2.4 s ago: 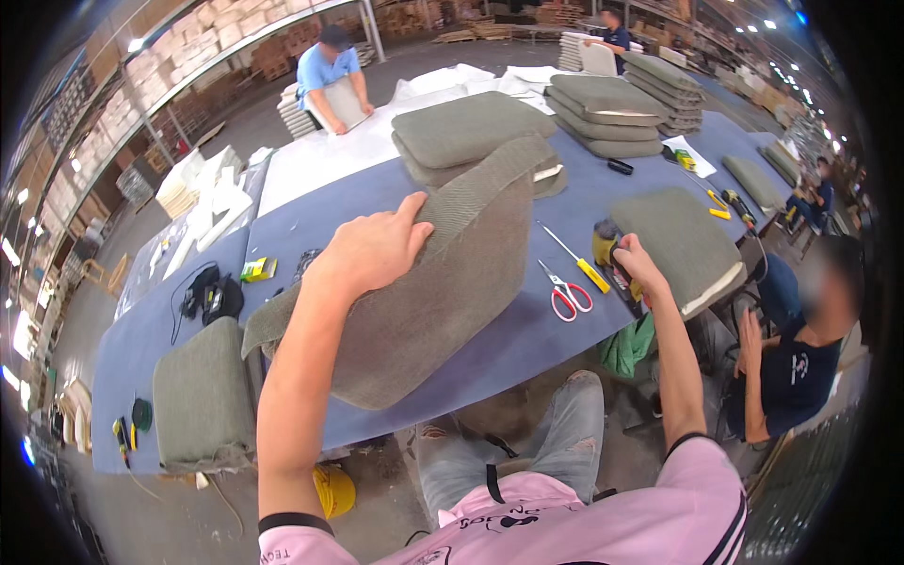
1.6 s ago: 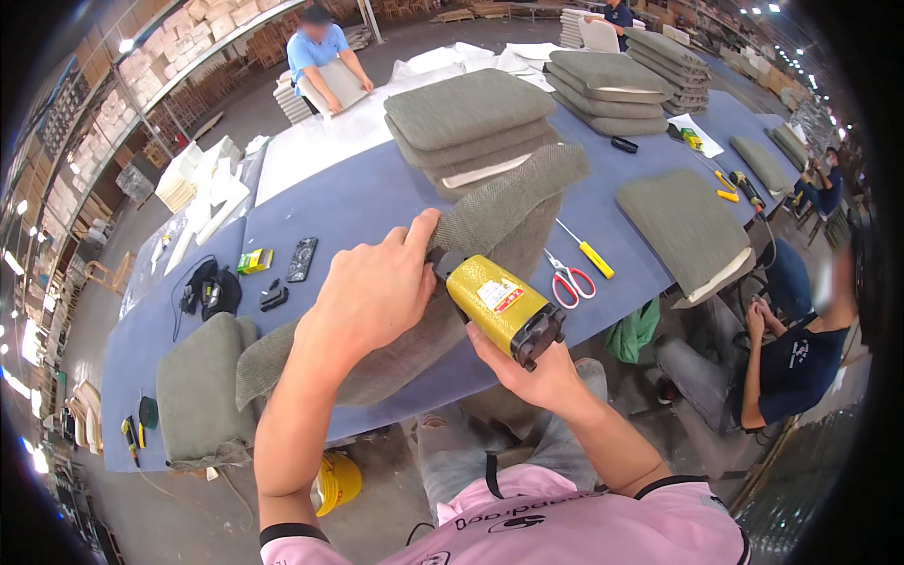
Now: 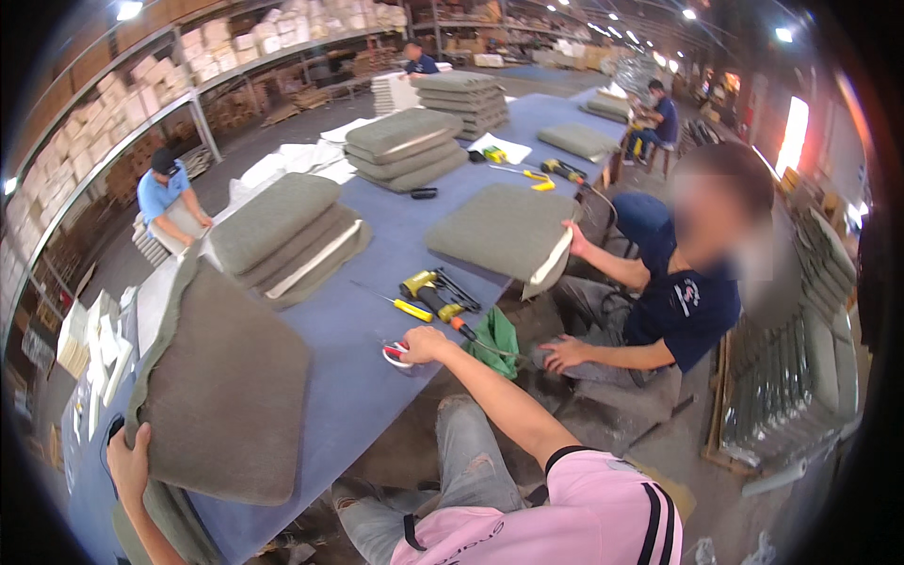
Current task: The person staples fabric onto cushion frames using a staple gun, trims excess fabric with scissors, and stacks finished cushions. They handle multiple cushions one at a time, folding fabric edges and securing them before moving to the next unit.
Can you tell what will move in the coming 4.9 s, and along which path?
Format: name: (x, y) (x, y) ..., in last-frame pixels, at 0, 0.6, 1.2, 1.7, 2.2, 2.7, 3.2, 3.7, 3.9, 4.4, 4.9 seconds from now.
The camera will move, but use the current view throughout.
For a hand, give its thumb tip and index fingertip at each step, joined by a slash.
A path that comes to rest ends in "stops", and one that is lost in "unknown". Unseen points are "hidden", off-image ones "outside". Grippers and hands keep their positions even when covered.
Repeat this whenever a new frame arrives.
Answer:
grey-green fabric seat cushion: (220, 388) (330, 420) (341, 412) (363, 411) (359, 410) (357, 407) (360, 408) stops
red and white handled scissors: (397, 352) (449, 435) (429, 489) (382, 500) (377, 497) (384, 494) (372, 502) (377, 500) (381, 499) (404, 504) (406, 527)
left hand: (146, 429)/(133, 425) (379, 505)/(398, 493) (283, 492)/(285, 492) (358, 510)/(370, 505) (354, 513)/(368, 519) (355, 514)/(368, 519) (357, 514)/(369, 522) (358, 514)/(367, 521) (357, 517)/(367, 519) (362, 515)/(339, 517) (343, 532)/(341, 531)
right hand: (410, 363)/(411, 350) (466, 462)/(457, 427) (430, 511)/(440, 492) (396, 514)/(397, 486) (390, 508)/(404, 479) (396, 499)/(405, 474) (386, 511)/(400, 484) (389, 503)/(399, 485) (398, 498)/(402, 482) (416, 517)/(432, 495) (410, 540)/(435, 529)

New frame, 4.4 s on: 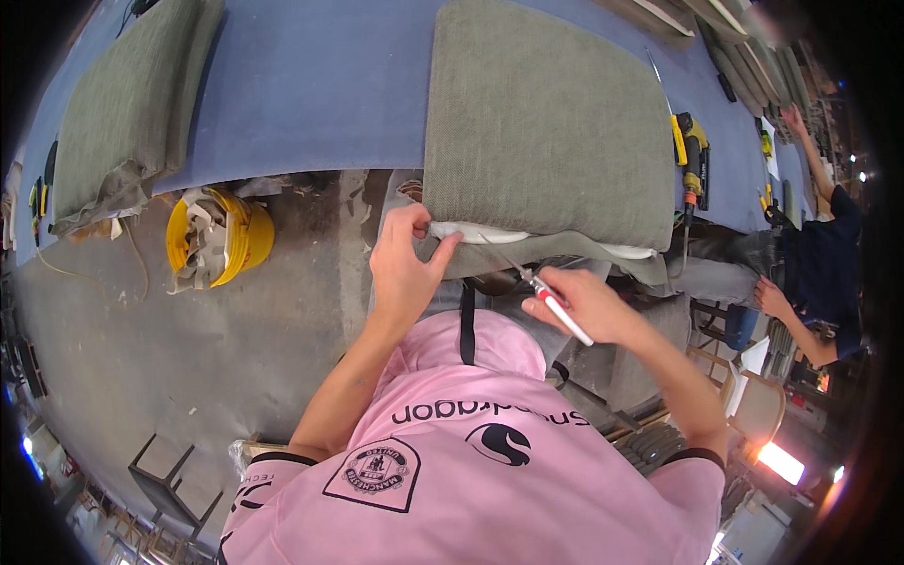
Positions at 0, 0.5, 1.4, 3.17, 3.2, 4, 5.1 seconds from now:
red and white handled scissors: (540, 288) (497, 306) (476, 295) (488, 269) (489, 268) (473, 312) (476, 316)
small white padding scrap: hidden (413, 236) (407, 230) hidden hidden hidden (391, 262)
left hand: (452, 239)/(424, 217) (404, 238)/(403, 235) (429, 235)/(403, 225) (366, 268)/(385, 266) (374, 266)/(393, 261) (402, 249)/(412, 239) (419, 245)/(422, 245)
right hand: (524, 308)/(557, 300) (484, 323)/(508, 328) (465, 300)/(466, 319) (474, 281)/(491, 291) (475, 279)/(493, 289) (461, 325)/(473, 329) (460, 336)/(477, 338)

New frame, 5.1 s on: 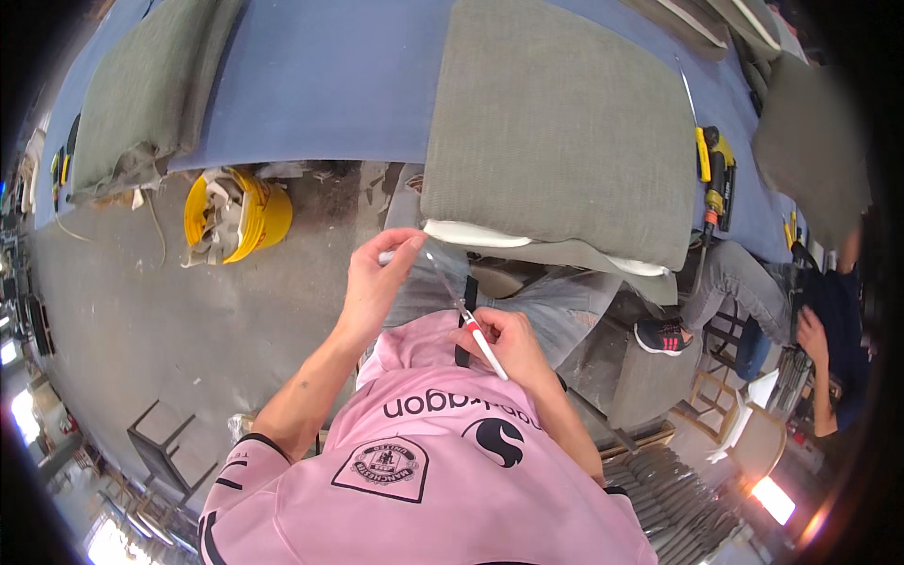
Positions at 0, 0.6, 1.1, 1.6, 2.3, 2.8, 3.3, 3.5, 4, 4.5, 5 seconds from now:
grey-green fabric seat cushion: (558, 138) (558, 138) (558, 138) (558, 138) (559, 144) (593, 125) (625, 118) (625, 118) (590, 109) (591, 102) (579, 88)
red and white handled scissors: (469, 319) (470, 312) (462, 294) (476, 316) (584, 276) (648, 232) (549, 254) (524, 232) (361, 70) (375, 70) (364, 72)
left hand: (415, 243)/(419, 243) (421, 239)/(421, 243) (419, 243)/(417, 243) (382, 259)/(378, 259) (446, 214)/(428, 214) (471, 134)/(454, 159) (550, 264)/(545, 247) (529, 207)/(530, 211) (345, 41)/(359, 47) (358, 42)/(369, 45) (349, 50)/(359, 57)
right hand: (450, 338)/(469, 341) (457, 323)/(474, 335) (446, 301)/(466, 323) (458, 324)/(477, 331) (567, 259)/(550, 268) (624, 209)/(612, 220) (541, 291)/(564, 261) (530, 279)/(537, 242) (669, 191)/(653, 216) (665, 185)/(659, 207) (647, 170)/(634, 191)

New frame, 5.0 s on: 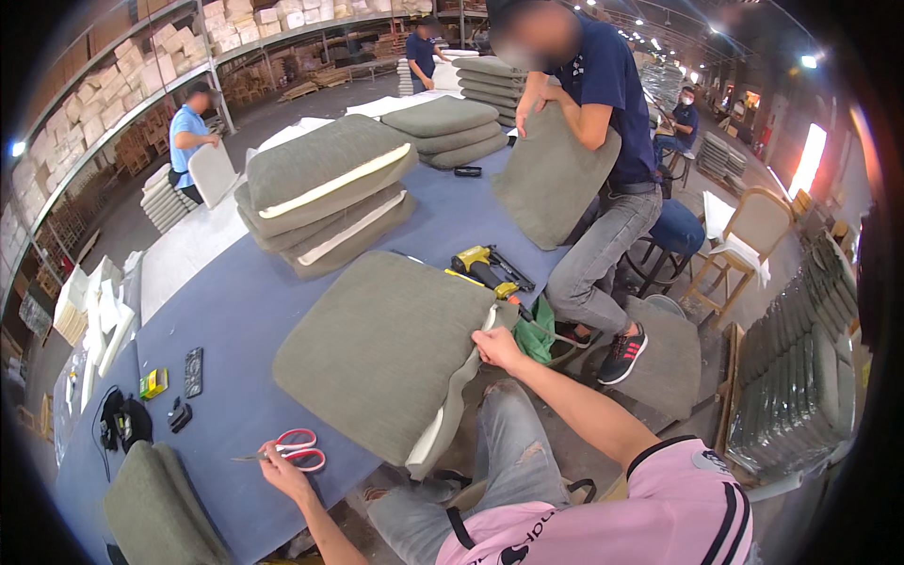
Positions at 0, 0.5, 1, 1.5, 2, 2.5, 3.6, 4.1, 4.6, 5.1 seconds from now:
grey-green fabric seat cushion: (386, 353) (404, 364) (404, 364) (411, 372) (408, 368) (406, 366) (404, 356) (368, 365) stops
red and white handled scissors: (287, 452) (432, 500) (494, 485) (494, 489) (480, 485) (470, 487) (521, 438) (526, 443) (481, 457) (457, 442)
left hand: (267, 446)/(276, 445) (438, 501)/(436, 498) (427, 479)/(413, 468) (443, 475)/(450, 485) (442, 480)/(448, 490) (446, 492)/(447, 499) (417, 450)/(431, 455) (275, 455)/(276, 462) (460, 393)/(444, 403) (450, 396)/(439, 409)
right hand: (471, 336)/(480, 355) (450, 530)/(445, 511) (493, 502)/(496, 490) (493, 498)/(506, 496) (471, 495)/(497, 498) (466, 500)/(488, 492) (507, 445)/(522, 447) (510, 446)/(519, 451) (473, 454)/(456, 471) (449, 432)/(437, 457)

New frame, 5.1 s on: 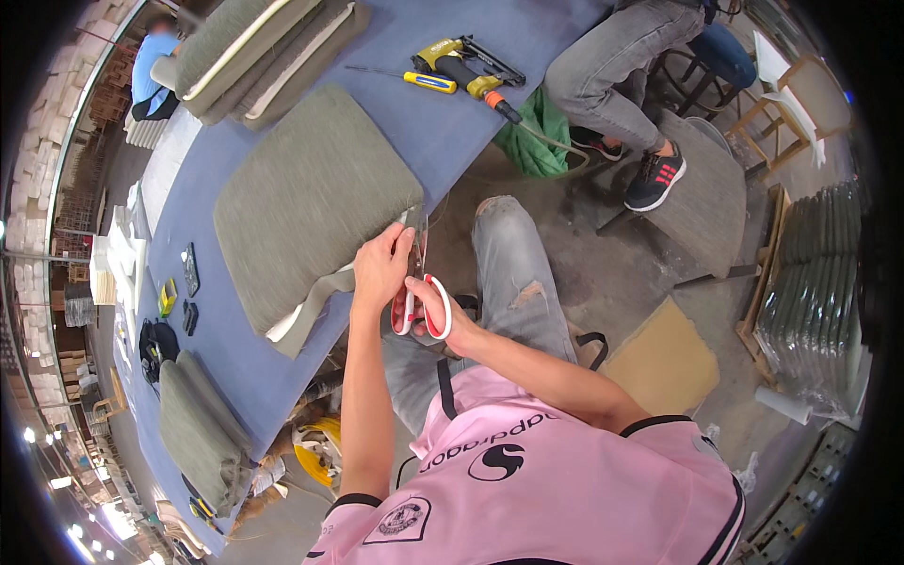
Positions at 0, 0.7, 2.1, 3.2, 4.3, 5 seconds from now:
grey-green fabric seat cushion: (316, 209) (314, 209) (308, 244) stops
red and white handled scissors: (421, 287) (423, 274) (428, 337) (442, 320) (423, 338) (459, 161)
left hand: (408, 230)/(401, 246) (415, 234)/(408, 248) (362, 350)/(366, 365) (383, 337)/(381, 322) (377, 327)/(383, 333) (286, 456)/(277, 458)
right hand: (408, 276)/(401, 307) (422, 256)/(409, 288) (430, 350)/(454, 333) (445, 339)/(467, 326) (425, 352)/(455, 333) (466, 179)/(473, 168)

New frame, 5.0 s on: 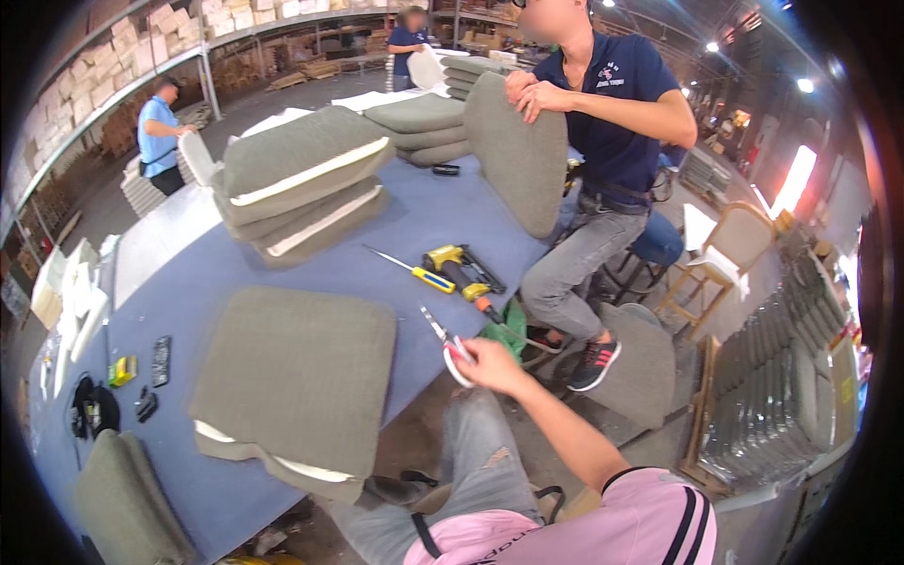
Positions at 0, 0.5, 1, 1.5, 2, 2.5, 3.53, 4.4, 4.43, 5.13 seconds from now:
grey-green fabric seat cushion: (297, 384) (295, 380) (273, 457) (208, 404) (259, 431) (263, 433) (270, 428) (267, 401) (267, 397) (266, 379)
red and white handled scissors: (451, 347) (394, 288) stops
yellow-handled screwdriver: (424, 274) (424, 274) (424, 274) (424, 274) (424, 274) (424, 274) (424, 274) (416, 270) (419, 269) (534, 275)
left hand: outside (293, 457)/(300, 469) (213, 508)/(212, 506) (381, 444)/(371, 416) (343, 397)/(327, 364) (350, 415)/(319, 416) (334, 369)/(316, 368) (361, 294)/(317, 319) (357, 292)/(316, 319) (354, 261)/(333, 298)
right hand: (455, 362)/(458, 355) (399, 453)/(395, 449) (373, 462)/(349, 403) (314, 394)/(314, 321) (377, 384)/(371, 339) (374, 405)/(371, 387) (386, 395)/(384, 331) (411, 286)/(419, 277) (412, 287)/(420, 278) (599, 257)/(569, 234)

